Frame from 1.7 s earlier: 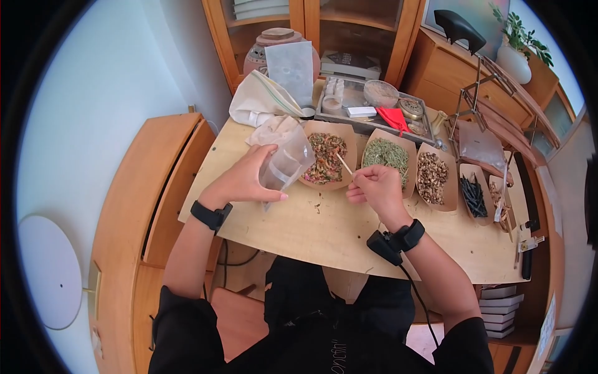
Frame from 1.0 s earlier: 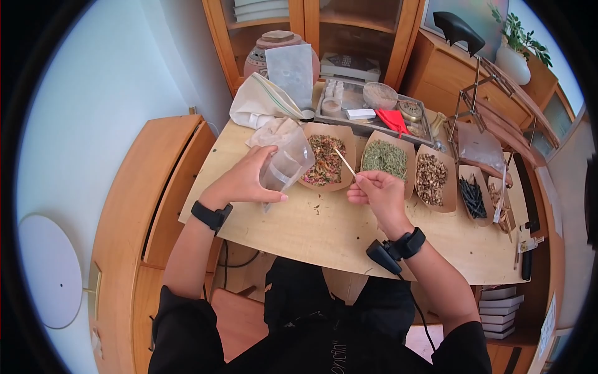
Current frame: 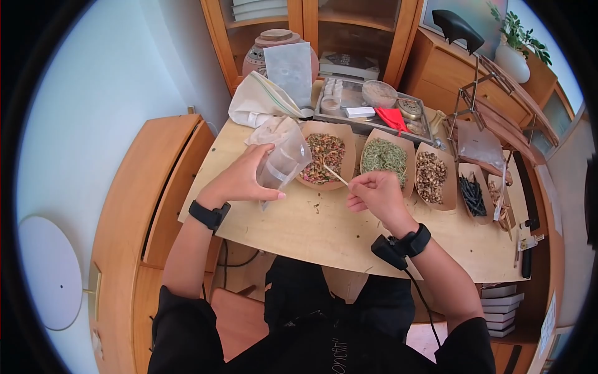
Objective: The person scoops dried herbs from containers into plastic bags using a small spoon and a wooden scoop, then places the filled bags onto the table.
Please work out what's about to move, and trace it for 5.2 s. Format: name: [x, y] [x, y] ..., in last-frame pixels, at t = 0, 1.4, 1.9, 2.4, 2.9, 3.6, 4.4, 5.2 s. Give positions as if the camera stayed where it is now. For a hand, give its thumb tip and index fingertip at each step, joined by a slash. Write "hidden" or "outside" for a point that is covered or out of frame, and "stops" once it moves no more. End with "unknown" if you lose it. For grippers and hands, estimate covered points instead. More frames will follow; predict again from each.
small long-handled spoon: [335, 175] [355, 176] [332, 178] [346, 161] [350, 139] [332, 182] [348, 156] [346, 177]
left hand: [280, 196]/[272, 146] [286, 197]/[278, 142] [284, 194]/[278, 145] [283, 196]/[277, 144] [290, 197]/[284, 136] [281, 203]/[278, 142] stops
right hand: [353, 184]/[351, 187] [372, 183]/[370, 187] [347, 186]/[344, 189] [366, 176]/[361, 177] [375, 175]/[374, 169] [348, 189]/[345, 191] [370, 172]/[365, 173] [364, 185]/[361, 190]

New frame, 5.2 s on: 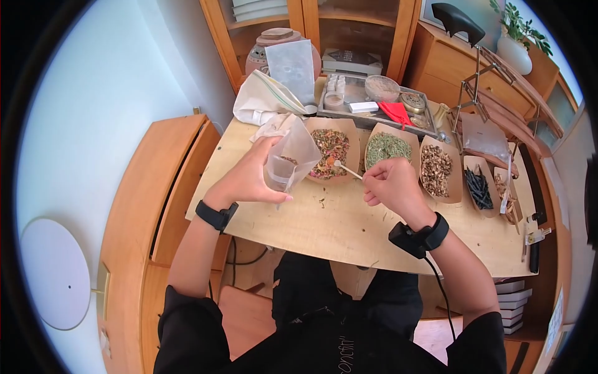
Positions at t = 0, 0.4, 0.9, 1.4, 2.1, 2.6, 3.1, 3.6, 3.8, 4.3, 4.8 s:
clear plastic pouch: [291, 158] [291, 161] [290, 161] [296, 154] [258, 139] [282, 162] [282, 167] [288, 162] [292, 159] [280, 164] [282, 163]
small long-handled spoon: [349, 171] [339, 171] [345, 160] [334, 151] [357, 149] [343, 177] [337, 172] [346, 150] [328, 165] [339, 137] [333, 148]
left hand: [288, 197]/[285, 138] [288, 199]/[288, 135] [286, 200]/[283, 137] [293, 194]/[285, 132] [280, 167]/[259, 109] [272, 203]/[276, 141] [267, 204]/[273, 142] [274, 201]/[275, 140] [279, 199]/[281, 137] [269, 199]/[276, 143] [275, 199]/[280, 143]
right hand: [367, 179]/[365, 183] [352, 178]/[349, 180] [363, 173]/[359, 174] [363, 164]/[358, 164] [377, 162]/[374, 164] [362, 181]/[359, 185] [355, 183]/[352, 185] [372, 167]/[367, 168] [359, 184]/[358, 181] [362, 147]/[362, 145] [356, 159]/[353, 156]

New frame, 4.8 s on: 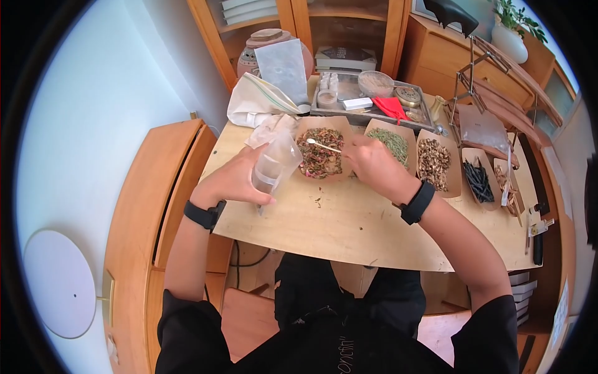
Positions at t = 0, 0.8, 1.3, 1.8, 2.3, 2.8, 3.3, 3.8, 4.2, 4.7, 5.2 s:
clear plastic pouch: [276, 165] [273, 165] [274, 166] [282, 165] [279, 168] [278, 169] [279, 167] [282, 166] [288, 161] [280, 165] [280, 166]
small long-handled spoon: [326, 147] [342, 158] [320, 161] [351, 143] [351, 157] [351, 167] [331, 171] [344, 153] [331, 144] [340, 167] [336, 166]
right hand: [350, 157]/[347, 154] [364, 173]/[364, 170] [341, 179]/[338, 174] [372, 153]/[372, 150] [371, 162]/[375, 168] [374, 166]/[374, 172] [352, 174]/[354, 178] [368, 159]/[369, 163] [360, 160]/[363, 160] [359, 170]/[361, 174] [357, 168]/[357, 172]

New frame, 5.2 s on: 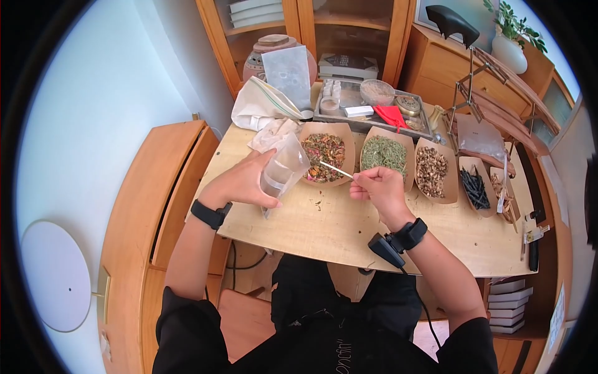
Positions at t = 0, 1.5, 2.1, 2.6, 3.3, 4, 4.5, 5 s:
small long-handled spoon: [337, 170] [334, 179] [340, 158] [351, 176] [333, 174] [322, 158] [335, 173] [331, 170]
right hand: [357, 173]/[358, 177] [353, 182]/[353, 186] [363, 168]/[363, 171] [370, 175]/[373, 178] [351, 179]/[351, 184] [349, 171]/[352, 172] [353, 178]/[355, 183] [349, 176]/[350, 180]

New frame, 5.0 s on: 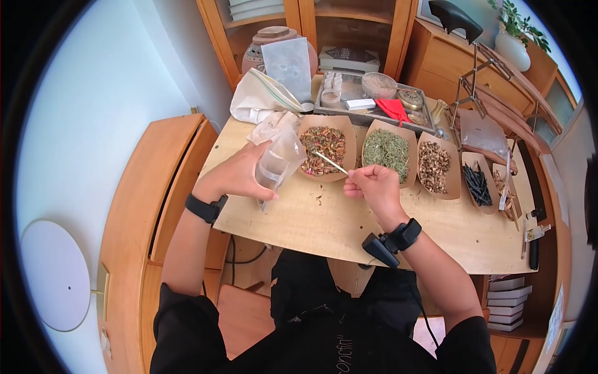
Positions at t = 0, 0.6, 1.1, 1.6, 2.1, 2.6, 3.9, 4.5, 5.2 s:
small long-handled spoon: [332, 164] [323, 154] [345, 163] [339, 159] [328, 151] [355, 165] [341, 145] [354, 159] [331, 171]
left hand: [271, 196]/[273, 140] [277, 197]/[286, 141] [274, 195]/[277, 140] [272, 195]/[276, 141] [277, 196]/[286, 142] [278, 195]/[283, 144] [278, 194]/[286, 143] [280, 191]/[287, 145] [277, 192]/[281, 143]
right hand: [351, 170]/[352, 174] [355, 166]/[358, 169] [361, 170]/[361, 174] [356, 163]/[357, 170] [354, 163]/[357, 168] [368, 168]/[371, 174] [361, 156]/[361, 163] [378, 163]/[378, 168] [346, 177]/[347, 182]

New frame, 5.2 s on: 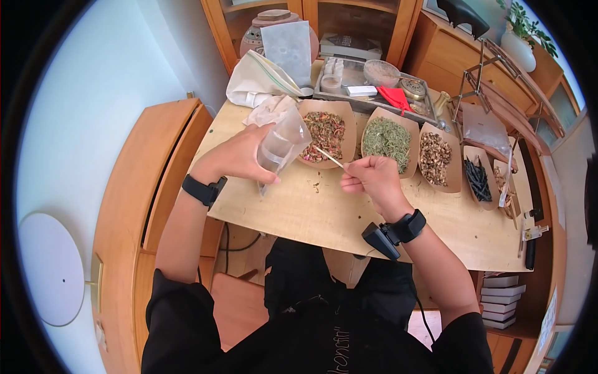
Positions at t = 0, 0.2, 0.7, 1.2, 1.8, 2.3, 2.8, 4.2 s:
small long-handled spoon: [330, 157] [329, 157] [335, 148] [341, 131] [330, 151] [333, 143] [332, 129] [324, 139]
right hand: [346, 164]/[347, 170] [347, 164]/[345, 169] [355, 158]/[353, 163] [359, 154]/[363, 156] [346, 157]/[347, 162] [352, 152]/[352, 157] [360, 152]/[362, 153] [353, 155]/[356, 159]

